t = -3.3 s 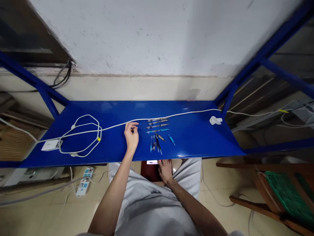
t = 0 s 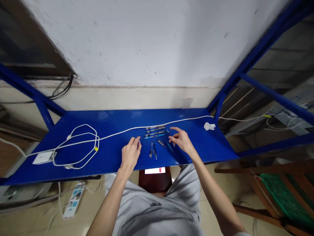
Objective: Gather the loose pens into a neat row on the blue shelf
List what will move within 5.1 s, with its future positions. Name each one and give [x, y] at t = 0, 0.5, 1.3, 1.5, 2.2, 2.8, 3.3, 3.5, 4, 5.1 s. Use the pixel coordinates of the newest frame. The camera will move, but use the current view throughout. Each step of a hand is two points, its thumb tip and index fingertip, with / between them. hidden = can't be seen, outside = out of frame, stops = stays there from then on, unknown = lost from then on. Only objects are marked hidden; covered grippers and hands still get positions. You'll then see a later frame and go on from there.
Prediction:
thin pen ink refill: [170, 136] [166, 111] [157, 120] [158, 119] [158, 121] [154, 125] [153, 126] hidden hidden [153, 125]
left hand: [139, 141]/[140, 136] [148, 121]/[152, 117] [149, 125]/[152, 122] [150, 126]/[153, 122] [152, 126]/[152, 125] [152, 127]/[154, 126] [153, 127]/[154, 127] [154, 128]/[155, 129] [155, 128]/[155, 127] [151, 125]/[153, 128]
right hand: [169, 137]/[169, 129] [163, 111]/[169, 107] [162, 116]/[164, 117] [161, 116]/[162, 117] [164, 115]/[165, 116] [155, 123]/[159, 127] [153, 124]/[156, 127] [154, 124]/[159, 131] [153, 124]/[158, 131] [155, 153]/[153, 150]

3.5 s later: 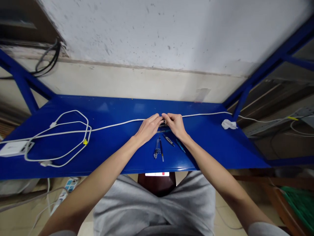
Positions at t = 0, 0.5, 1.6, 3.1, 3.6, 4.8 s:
right hand: [163, 114]/[168, 125] [163, 115]/[168, 125] [161, 152]/[159, 149] [162, 115]/[166, 120] [162, 116]/[169, 125] [172, 118]/[177, 119]

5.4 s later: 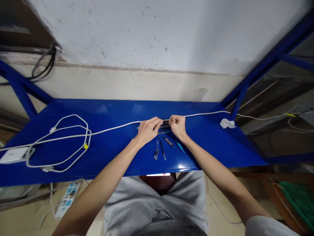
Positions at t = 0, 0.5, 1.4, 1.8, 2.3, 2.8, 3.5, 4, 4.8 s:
grey pen grip section: [169, 142] [169, 142] [169, 142] [169, 142] [169, 142] [169, 142] [168, 140] [167, 113] [162, 119]
left hand: [162, 122]/[163, 124] [160, 122]/[162, 124] [160, 122]/[163, 122] [157, 120]/[159, 120] [158, 120]/[160, 120] [157, 120]/[160, 120] [160, 121]/[161, 122] [156, 119]/[158, 120] [160, 123]/[163, 110]
right hand: [173, 124]/[177, 125] [176, 122]/[180, 123] [173, 123]/[177, 123] [170, 124]/[173, 125] [170, 125]/[173, 125] [170, 124]/[174, 125] [167, 143]/[170, 141] [168, 110]/[166, 111] [162, 120]/[160, 120]

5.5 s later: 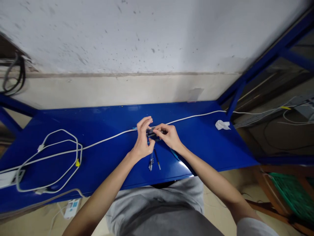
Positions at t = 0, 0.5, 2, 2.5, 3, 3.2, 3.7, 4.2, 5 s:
grey pen grip section: [154, 129] [159, 126] [166, 123] [165, 126] [167, 127] [166, 128] [161, 150] [154, 158] [154, 158]
translucent blue pen barrel: [141, 128] [147, 127] [151, 126] [154, 129] hidden hidden hidden hidden hidden
left hand: [153, 137]/[152, 120] [148, 127]/[147, 126] [150, 129]/[154, 125] [154, 132]/[156, 131] [153, 132]/[156, 130] [154, 132]/[156, 131] [152, 130]/[153, 130] [153, 131]/[155, 131] [155, 131]/[157, 132]
right hand: [154, 131]/[154, 131] [158, 126]/[160, 124] [162, 124]/[161, 122] [163, 127]/[165, 123] [166, 124]/[166, 121] [167, 123]/[167, 121] [159, 150]/[159, 143] [162, 147]/[165, 144] [177, 157]/[181, 158]

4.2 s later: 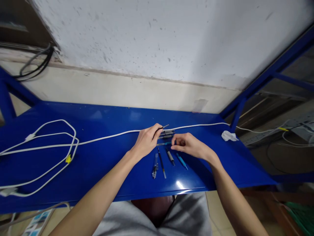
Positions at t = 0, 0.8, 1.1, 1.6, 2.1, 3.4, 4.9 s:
blue pen grip section: [182, 161] [182, 162] [175, 120] [175, 126] [177, 124] [171, 129] [168, 131]
left hand: [162, 130]/[163, 131] [163, 131]/[165, 133] [160, 130]/[162, 132] [160, 130]/[162, 132] [160, 130]/[162, 131] [162, 131]/[164, 132] [160, 131]/[160, 138]
right hand: [170, 149]/[172, 148] [185, 165]/[190, 166] [177, 119]/[176, 119] [175, 124]/[174, 125] [176, 124]/[175, 123] [171, 129]/[167, 127] [169, 130]/[167, 131]

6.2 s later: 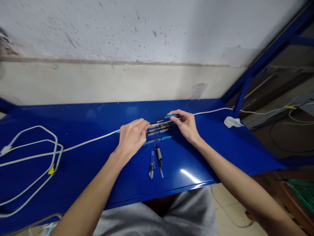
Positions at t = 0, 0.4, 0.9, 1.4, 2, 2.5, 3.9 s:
blue pen grip section: [172, 117] [173, 117] [172, 117] [167, 121] [167, 125] [167, 129] [171, 120]
translucent blue pen barrel: [149, 125] [149, 124] [149, 125] [151, 126] [136, 135] [142, 130] [148, 125]
left hand: [146, 124]/[149, 128] [146, 124]/[149, 127] [147, 124]/[149, 128] [150, 125]/[151, 128] [159, 137]/[167, 114] [156, 138]/[169, 115] [155, 125]/[155, 122]
right hand: [170, 117]/[168, 115] [170, 117]/[167, 116] [168, 118]/[166, 117] [165, 121]/[163, 119] [156, 134]/[155, 136] [157, 129]/[157, 129] [164, 121]/[165, 122]

